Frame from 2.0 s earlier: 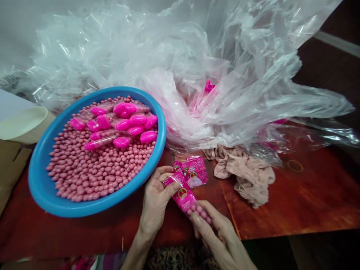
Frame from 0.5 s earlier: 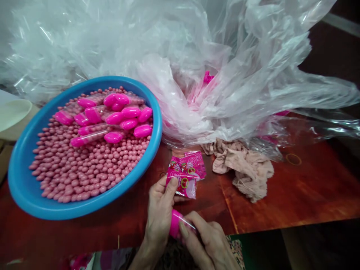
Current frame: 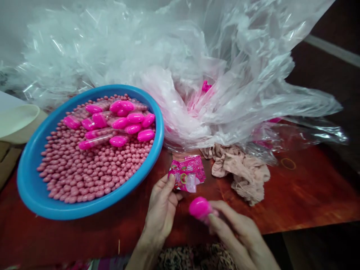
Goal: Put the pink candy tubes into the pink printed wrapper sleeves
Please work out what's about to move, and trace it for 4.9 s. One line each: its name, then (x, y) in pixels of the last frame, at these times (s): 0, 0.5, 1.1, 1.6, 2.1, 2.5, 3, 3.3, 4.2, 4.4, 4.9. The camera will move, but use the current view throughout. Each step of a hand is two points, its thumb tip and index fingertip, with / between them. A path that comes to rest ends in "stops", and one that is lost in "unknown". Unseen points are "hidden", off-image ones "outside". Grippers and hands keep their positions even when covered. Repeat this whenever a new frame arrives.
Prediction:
clear candy tube with pink cap: (205, 212) (204, 168) stops
pink printed wrapper sleeve: (183, 181) (180, 185) (187, 193) (186, 190) (188, 193) (186, 192) (186, 192) (182, 192) (183, 190) (174, 183) (184, 185)
left hand: (176, 173)/(178, 174) (175, 175)/(177, 175) (185, 179)/(187, 183) (184, 179)/(186, 182) (188, 181)/(192, 185) (185, 181)/(185, 187) (185, 182)/(188, 187) (183, 181)/(187, 186) (183, 181)/(187, 184) (174, 175)/(174, 178) (182, 180)/(185, 178)
right hand: (206, 212)/(199, 212) (188, 199)/(193, 193) (194, 208)/(193, 207) (202, 197)/(201, 185) (200, 194)/(197, 182) (205, 196)/(196, 183) (198, 191)/(193, 184) (202, 200)/(196, 184) (206, 197)/(195, 183) (214, 195)/(209, 179) (191, 190)/(190, 192)

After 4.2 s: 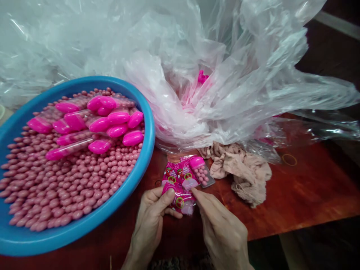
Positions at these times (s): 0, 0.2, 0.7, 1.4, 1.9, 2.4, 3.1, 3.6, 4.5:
clear candy tube with pink cap: (201, 171) (201, 171) (201, 171) (201, 171) (201, 171) (210, 189) (203, 201) (204, 204) (201, 203)
pink printed wrapper sleeve: (179, 200) (168, 192) (179, 194) (173, 192) (165, 189) (167, 185) (172, 188) (176, 190) (176, 188)
left hand: (179, 189)/(183, 192) (168, 183)/(168, 186) (177, 188)/(181, 185) (167, 182)/(169, 184) (159, 179)/(157, 179) (159, 176)/(157, 177) (169, 177)/(168, 177) (173, 179)/(175, 178) (176, 181)/(166, 173)
right hand: (204, 205)/(192, 191) (213, 202)/(207, 186) (188, 199)/(187, 203) (181, 204)/(178, 207) (211, 191)/(211, 189) (204, 189)/(211, 177) (197, 204)/(198, 187) (201, 211)/(198, 191) (196, 206)/(196, 192)

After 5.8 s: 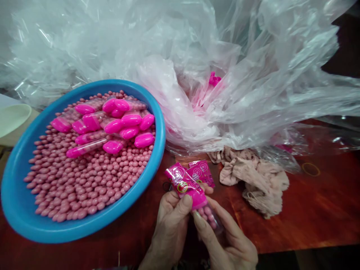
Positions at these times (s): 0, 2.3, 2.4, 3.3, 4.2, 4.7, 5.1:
clear candy tube with pink cap: (206, 212) hidden (205, 213) (205, 210) (193, 208) (193, 199) (192, 199)
pink printed wrapper sleeve: (185, 185) (199, 188) (198, 185) (199, 181) (202, 179) (204, 178) (216, 177)
left hand: (194, 192)/(206, 187) (203, 200)/(216, 197) (199, 195)/(212, 193) (198, 199)/(204, 193) (194, 189)/(193, 195) (191, 190)/(191, 191) (210, 203)/(198, 199)

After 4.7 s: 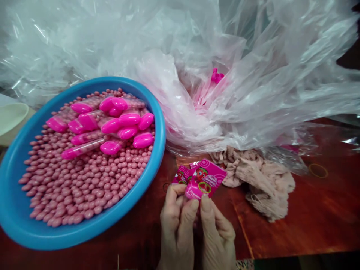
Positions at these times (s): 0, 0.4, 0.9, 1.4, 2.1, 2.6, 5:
clear candy tube with pink cap: (194, 204) (193, 204) (192, 203) (192, 201) (201, 213) (203, 223) hidden
pink printed wrapper sleeve: (206, 181) (218, 180) (220, 187) (219, 182) (198, 182) (191, 191) (191, 186)
left hand: (193, 194)/(192, 194) (212, 207)/(199, 203) (199, 204)/(201, 206) (199, 201)/(198, 204) (193, 198)/(191, 196) (197, 202)/(210, 205) (195, 202)/(191, 201)
right hand: (203, 197)/(191, 195) (204, 186)/(202, 187) (191, 198)/(191, 199) (207, 192)/(196, 211) (206, 205)/(195, 212) (203, 222)/(190, 230) unknown

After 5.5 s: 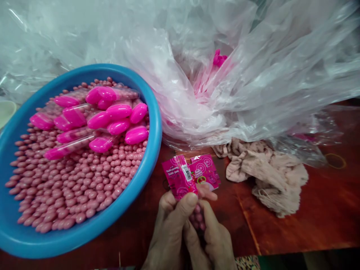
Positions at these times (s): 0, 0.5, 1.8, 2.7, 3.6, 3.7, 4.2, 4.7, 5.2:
clear candy tube with pink cap: (196, 215) (193, 227) outside outside outside outside (173, 266) (176, 269) (172, 257)
pink printed wrapper sleeve: (181, 178) (180, 189) (171, 227) (186, 230) (195, 240) (195, 234) (185, 228) (178, 220) (173, 216)
left hand: (190, 193)/(201, 196) (179, 206)/(201, 203) (165, 258)/(183, 259) outside outside outside outside/(174, 255) outside/(176, 250) outside/(172, 249)
right hand: (184, 215)/(180, 199) (184, 232)/(186, 202) (179, 246)/(164, 238) (173, 248)/(171, 238) outside outside/(170, 263) (174, 254)/(165, 245) (189, 252)/(172, 231) (184, 254)/(185, 248)

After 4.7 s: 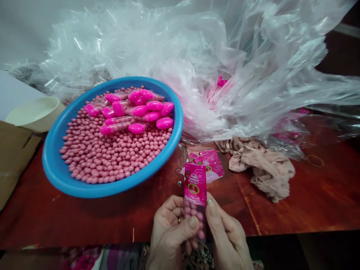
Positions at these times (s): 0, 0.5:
clear candy tube with pink cap: (195, 216) (191, 209)
right hand: (206, 202)/(190, 194) (199, 211)/(203, 197)

